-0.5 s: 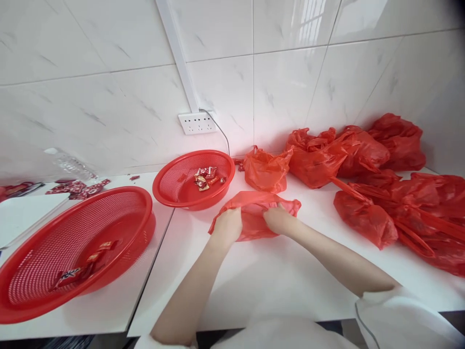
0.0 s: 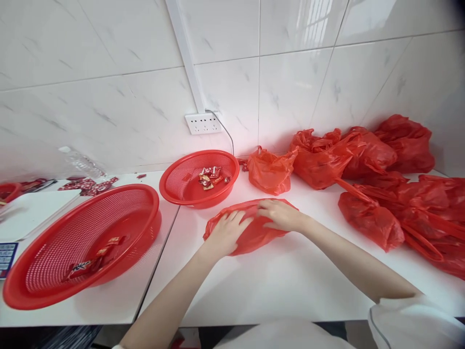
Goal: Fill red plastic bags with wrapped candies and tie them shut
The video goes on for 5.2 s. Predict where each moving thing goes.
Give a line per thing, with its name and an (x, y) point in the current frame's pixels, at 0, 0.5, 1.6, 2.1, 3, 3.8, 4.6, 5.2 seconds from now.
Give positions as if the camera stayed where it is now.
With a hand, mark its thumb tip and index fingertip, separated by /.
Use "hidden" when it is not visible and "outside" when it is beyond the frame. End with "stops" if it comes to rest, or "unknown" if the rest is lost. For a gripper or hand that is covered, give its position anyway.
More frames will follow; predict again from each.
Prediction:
red plastic colander basket: (199, 178) (199, 178) (224, 160) (231, 161) (227, 161) (226, 163) (231, 162) (222, 160)
gold candy packet: (206, 181) (206, 181) (233, 184) (238, 186) (234, 188) (234, 188) (236, 188) (229, 187)
dark red and white candy packet: hidden hidden (250, 185) (251, 186) (254, 189) (247, 187) (253, 195) (258, 200)
left hand: (232, 240)/(252, 221) (236, 243)/(242, 220) (227, 212)/(230, 206) (233, 214)/(235, 208) (230, 212)/(232, 207) (229, 212)/(231, 205) (231, 214)/(234, 209) (226, 212)/(228, 207)

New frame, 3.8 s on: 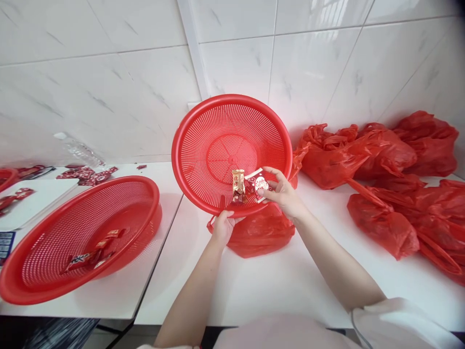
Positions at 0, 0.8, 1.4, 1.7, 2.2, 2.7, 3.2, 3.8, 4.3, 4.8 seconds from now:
red plastic colander basket: (232, 157) (237, 156) (227, 154) (227, 154) (231, 154) (252, 157) (233, 156) (224, 153) (212, 153) (230, 151)
gold candy packet: (238, 184) (241, 185) (233, 183) (232, 182) (232, 182) (247, 191) (243, 202) (239, 200) (230, 197) (238, 201)
dark red and white candy packet: (256, 186) (264, 196) (267, 201) (266, 203) (260, 223) stops
small dark red and white candy: hidden hidden hidden hidden (233, 197) (248, 193) (257, 181) (257, 188) (242, 217) (242, 217)
small dark red candy: hidden hidden (251, 173) (251, 173) (250, 173) (267, 181) (259, 177) (250, 173) (242, 171) (256, 177)
left hand: (233, 210)/(235, 203) (236, 212)/(238, 207) (230, 210)/(231, 204) (231, 210)/(232, 201) (234, 211)/(234, 204) (244, 217)/(244, 211) (235, 211)/(236, 204) (229, 209)/(233, 201) (223, 207)/(228, 199) (230, 210)/(234, 202)
right hand: (258, 190)/(261, 173) (258, 190)/(254, 192) (267, 180)/(276, 203) (258, 187)/(276, 203) (249, 199)/(250, 199) (249, 201)/(244, 189) (258, 185)/(255, 184) (260, 182)/(253, 185) (245, 210)/(248, 213) (245, 208)/(238, 205)

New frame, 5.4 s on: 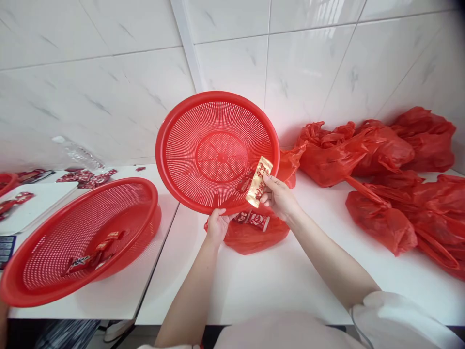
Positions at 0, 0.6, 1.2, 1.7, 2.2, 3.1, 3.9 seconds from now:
red plastic colander basket: (219, 154) (211, 152) (202, 139) (280, 156) (248, 153) (208, 149) (239, 152)
gold candy packet: (259, 181) (244, 196) (249, 225) stops
red patterned candy packet: (245, 182) (238, 180) (237, 178) (258, 179) hidden hidden hidden
small orange-red candy: hidden hidden hidden hidden (248, 194) (230, 187) (248, 208)
small dark red candy: (249, 173) (244, 171) (244, 165) (261, 200) (262, 186) (241, 175) (255, 186)
left hand: (225, 208)/(230, 203) (224, 208)/(227, 202) (225, 210)/(224, 201) (244, 222)/(242, 221) (234, 214)/(234, 208) (220, 207)/(220, 197) (235, 212)/(235, 202)
right hand: (260, 177)/(261, 183) (262, 203)/(256, 203) (259, 193)/(252, 189) (262, 183)/(259, 183) unknown

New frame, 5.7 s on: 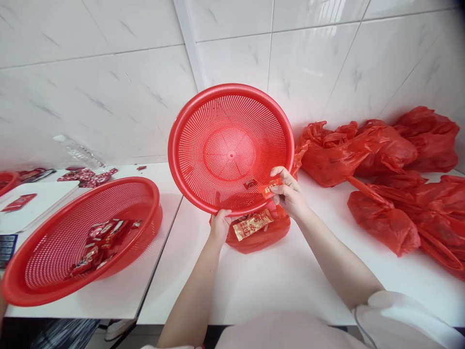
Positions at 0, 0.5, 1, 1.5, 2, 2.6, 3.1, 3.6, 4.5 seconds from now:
small orange-red candy: (272, 187) (275, 190) (274, 196) (269, 195) (271, 190) (268, 182) (274, 198) (271, 197) (267, 199)
right hand: (271, 188)/(273, 177) (271, 188)/(275, 175) (275, 191)/(271, 174) (271, 189)/(266, 178) (274, 182)/(271, 179) (264, 183)/(260, 191) (269, 196)/(282, 211) (261, 199)/(277, 207) (269, 192)/(274, 213)

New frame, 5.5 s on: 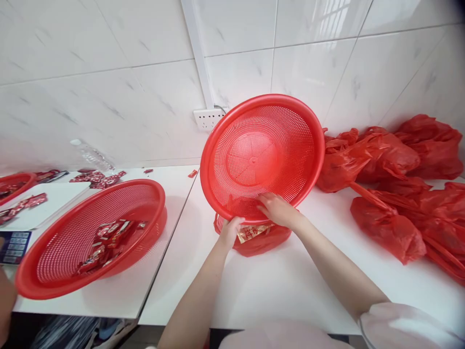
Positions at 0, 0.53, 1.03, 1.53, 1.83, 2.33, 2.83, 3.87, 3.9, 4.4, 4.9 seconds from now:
red plastic bag: (258, 238) (258, 238) (258, 238) (258, 238) (258, 238) (258, 238) (258, 238) (258, 238) (256, 235) (266, 217) (259, 215)
red plastic colander basket: (228, 160) (222, 160) (228, 156) (276, 121) (276, 129) (232, 149) (71, 299) (96, 234) stops
red plastic colander basket: (94, 238) (94, 238) (94, 238) (94, 239) (128, 215) (181, 196) (208, 174) stops
right hand: (257, 206)/(255, 200) (258, 201)/(252, 188) (268, 186)/(266, 184) (303, 161)/(299, 164) (302, 163)/(297, 166) (281, 180)/(275, 184) (170, 254)/(172, 261) (268, 211)/(267, 190) (273, 212)/(273, 191) (313, 167)/(315, 158) (320, 163)/(325, 154)

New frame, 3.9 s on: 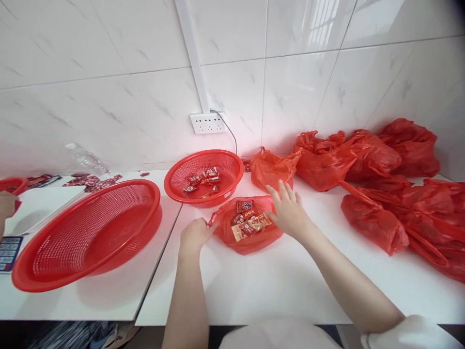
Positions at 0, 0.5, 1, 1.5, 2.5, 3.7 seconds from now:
red plastic bag: (248, 226) (253, 205) (252, 211) (257, 205) (247, 216) (263, 200)
left hand: (217, 223)/(208, 226) (193, 187)/(194, 191) unknown
right hand: (268, 210)/(267, 190) (300, 164)/(302, 156) (306, 161)/(310, 153) (263, 194)/(251, 187) (281, 173)/(284, 174) (260, 187)/(254, 188)

